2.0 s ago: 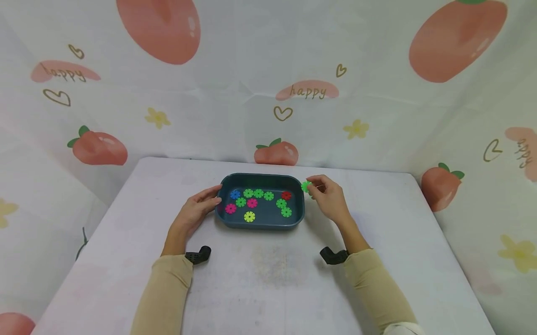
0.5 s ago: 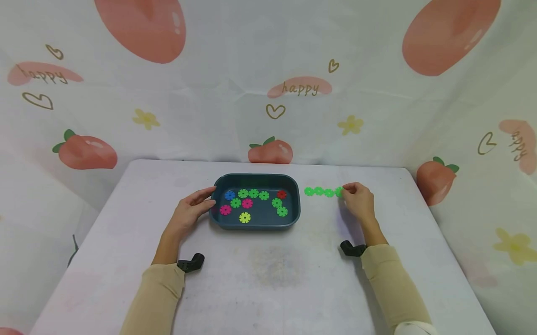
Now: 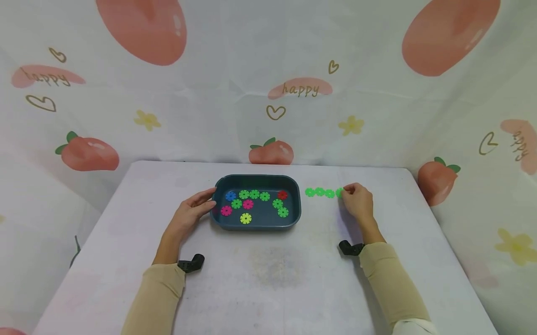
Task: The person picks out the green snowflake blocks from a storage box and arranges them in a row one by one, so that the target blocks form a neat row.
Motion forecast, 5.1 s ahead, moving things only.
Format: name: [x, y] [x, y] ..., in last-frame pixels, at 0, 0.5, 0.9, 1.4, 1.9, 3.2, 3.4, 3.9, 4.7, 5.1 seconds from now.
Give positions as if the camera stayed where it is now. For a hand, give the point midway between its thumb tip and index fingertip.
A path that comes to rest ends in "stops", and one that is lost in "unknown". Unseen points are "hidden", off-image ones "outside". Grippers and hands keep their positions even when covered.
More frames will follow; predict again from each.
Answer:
right hand: [343, 191] [343, 190] [336, 178] [316, 175] [299, 179] [261, 201] [260, 207] [263, 212] [273, 217] [271, 222]

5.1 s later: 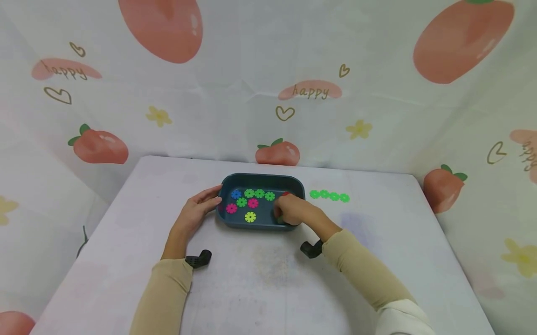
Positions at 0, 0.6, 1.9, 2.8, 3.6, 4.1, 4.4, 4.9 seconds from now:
green snowflake block: hidden [280, 204] [321, 190] [354, 193] [354, 198] hidden hidden hidden
right hand: [276, 222] [276, 205] [321, 189] [356, 192] [359, 198] [350, 182] [338, 177] [318, 181]

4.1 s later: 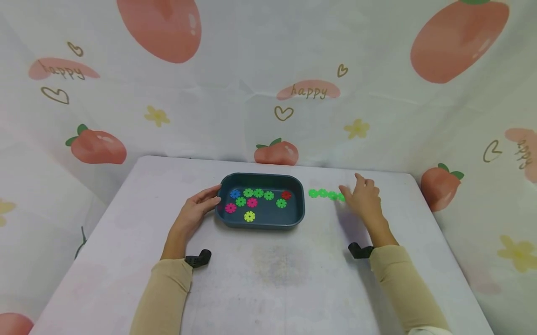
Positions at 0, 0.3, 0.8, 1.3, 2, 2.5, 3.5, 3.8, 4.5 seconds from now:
right hand: [349, 181] [336, 177] [317, 180] [301, 183] [284, 185] [272, 190] [266, 201] stops

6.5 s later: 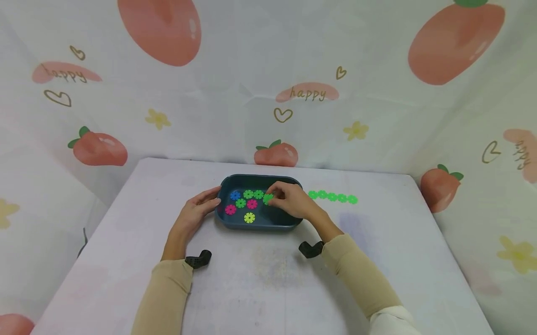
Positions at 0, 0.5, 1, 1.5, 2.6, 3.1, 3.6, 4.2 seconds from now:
green snowflake block: [268, 199] [283, 187] [303, 182] [328, 178] [364, 196] [363, 199] [363, 199] hidden
right hand: [265, 201] [281, 186] [303, 180] [329, 177] [369, 196] [368, 199] [368, 201] [356, 188]

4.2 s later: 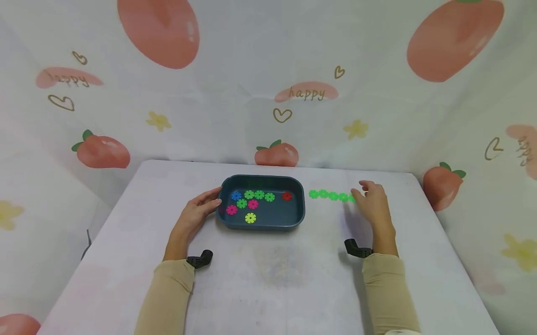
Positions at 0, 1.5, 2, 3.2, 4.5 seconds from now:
right hand: [357, 187] [284, 184] [271, 187] [261, 199] [263, 192]

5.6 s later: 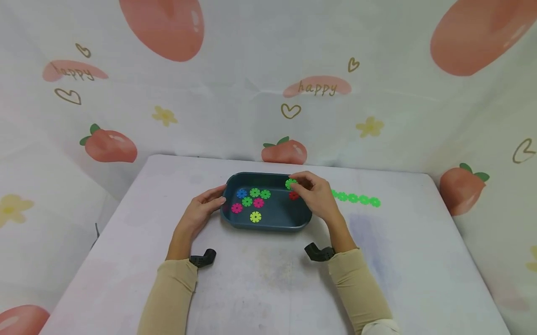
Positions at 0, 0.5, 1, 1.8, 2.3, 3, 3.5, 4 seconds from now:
green snowflake block: [291, 184] [316, 180] [336, 180] [371, 192] [387, 200] [386, 204] stops
right hand: [288, 182] [314, 177] [336, 178] [375, 189] [393, 199] [392, 203] [385, 181] [352, 168]

